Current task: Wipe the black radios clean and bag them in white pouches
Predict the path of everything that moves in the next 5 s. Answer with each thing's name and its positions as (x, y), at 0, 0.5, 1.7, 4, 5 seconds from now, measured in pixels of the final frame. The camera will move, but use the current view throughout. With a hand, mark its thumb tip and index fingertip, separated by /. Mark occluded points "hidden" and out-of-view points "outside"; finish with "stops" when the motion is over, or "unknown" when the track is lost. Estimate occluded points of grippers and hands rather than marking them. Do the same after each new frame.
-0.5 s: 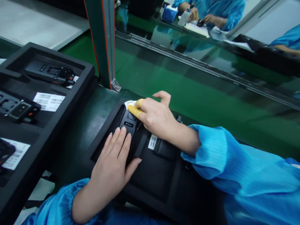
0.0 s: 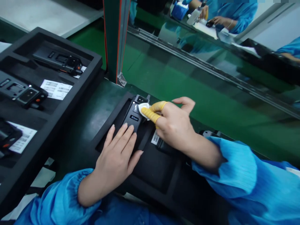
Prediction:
folded white wipe: (143, 109) (136, 114) (178, 136) outside (255, 172)
left hand: (139, 149)/(137, 135) (138, 147)/(137, 138) (176, 179)/(172, 158) outside outside/(244, 221)
right hand: (150, 114)/(142, 115) (142, 121)/(141, 127) (188, 146)/(174, 144) outside (283, 192)/(254, 186)

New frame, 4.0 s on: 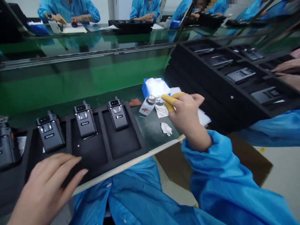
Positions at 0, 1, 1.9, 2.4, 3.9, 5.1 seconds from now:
folded white wipe: (163, 100) (113, 105) (121, 99) (128, 106) (150, 102) (91, 108)
left hand: (93, 171)/(92, 159) (138, 152)/(128, 133) (137, 148)/(129, 134) (135, 148)/(129, 135) (106, 152)/(105, 142) (98, 151)/(99, 143)
right hand: (167, 105)/(160, 103) (122, 104)/(123, 111) (127, 101)/(127, 107) (135, 109)/(131, 113) (158, 103)/(154, 105) (94, 107)/(97, 112)

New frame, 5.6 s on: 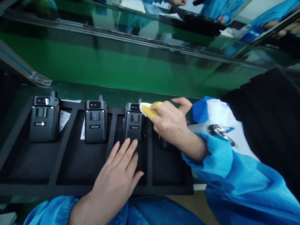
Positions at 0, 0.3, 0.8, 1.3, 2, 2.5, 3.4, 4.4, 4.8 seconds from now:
folded white wipe: (144, 108) (140, 126) (145, 123) (84, 104) (88, 103) (80, 102) (86, 130) (23, 103) (26, 103)
left hand: (141, 167)/(139, 155) (140, 168)/(139, 155) (139, 170)/(139, 157) (108, 166)/(103, 146) (104, 163)/(105, 147) (105, 164)/(105, 148) (99, 164)/(100, 151) (52, 153)/(55, 142) (54, 153)/(58, 142)
right hand: (153, 111)/(149, 115) (152, 129)/(145, 131) (159, 128)/(152, 131) (99, 103)/(102, 107) (103, 106)/(108, 112) (99, 102)/(104, 109) (101, 131)/(105, 131) (48, 101)/(65, 106) (51, 103)/(68, 109)

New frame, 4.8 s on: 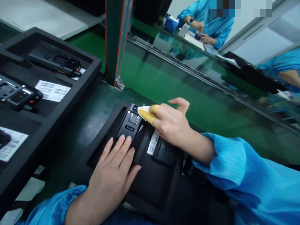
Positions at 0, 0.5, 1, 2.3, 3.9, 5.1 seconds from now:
black radio: (131, 124) (131, 124) (131, 124) hidden (117, 98) (117, 96)
black radio: (165, 152) (165, 152) (165, 152) (165, 152) (165, 152) (176, 144)
black radio: (203, 151) (203, 151) (203, 151) (203, 151) (203, 151) (213, 155)
black radio: (238, 176) (238, 176) (238, 176) (238, 176) (238, 177) (252, 186)
folded white wipe: (142, 111) (136, 105) (134, 125) outside outside outside
right hand: (150, 115)/(146, 120) (144, 108)/(140, 115) (142, 129)/(139, 131) outside/(273, 218) (250, 202)/(244, 188) (215, 176)/(221, 156)

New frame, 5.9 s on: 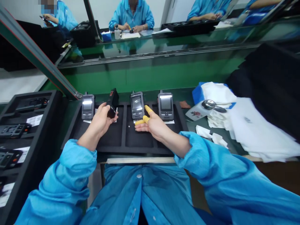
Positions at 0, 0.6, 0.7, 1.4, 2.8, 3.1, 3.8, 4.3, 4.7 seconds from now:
crumpled white wipe: (219, 139) (219, 139) (219, 139) (223, 139) hidden (163, 98) (170, 95) (172, 111) (164, 113)
left hand: (109, 106)/(110, 103) (108, 115)/(104, 106) (108, 116)/(105, 105) (158, 155)/(153, 145) (180, 145)/(171, 127) (180, 143)/(171, 128) (179, 144)/(171, 128) (176, 143)/(170, 128) (174, 142)/(170, 129)
right hand: (143, 118)/(145, 108) (149, 123)/(151, 107) (164, 121)/(164, 103) (231, 143)/(222, 139) unknown

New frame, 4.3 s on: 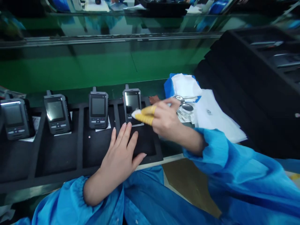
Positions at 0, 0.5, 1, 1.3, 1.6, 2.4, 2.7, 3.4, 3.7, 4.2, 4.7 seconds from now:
crumpled white wipe: (136, 114) (128, 117) (114, 110) (91, 100) (83, 106) (97, 112) (98, 129) (61, 116) (46, 107) (46, 122) (53, 107)
left hand: (142, 150)/(136, 132) (140, 149)/(136, 133) (106, 150)/(100, 141) (110, 151)/(102, 141) (111, 151)/(103, 141) (108, 150)/(102, 142) (100, 151)/(97, 147) (69, 153)/(65, 150) (75, 153)/(70, 148) stops
right hand: (144, 114)/(135, 115) (134, 119)/(129, 119) (130, 112)/(119, 115) (105, 100)/(99, 101) (94, 111)/(95, 111) (106, 115)/(103, 114) (103, 134)/(106, 136) (78, 117)/(76, 120) (60, 112)/(65, 113) (52, 121)/(59, 122) (66, 110)/(70, 112)

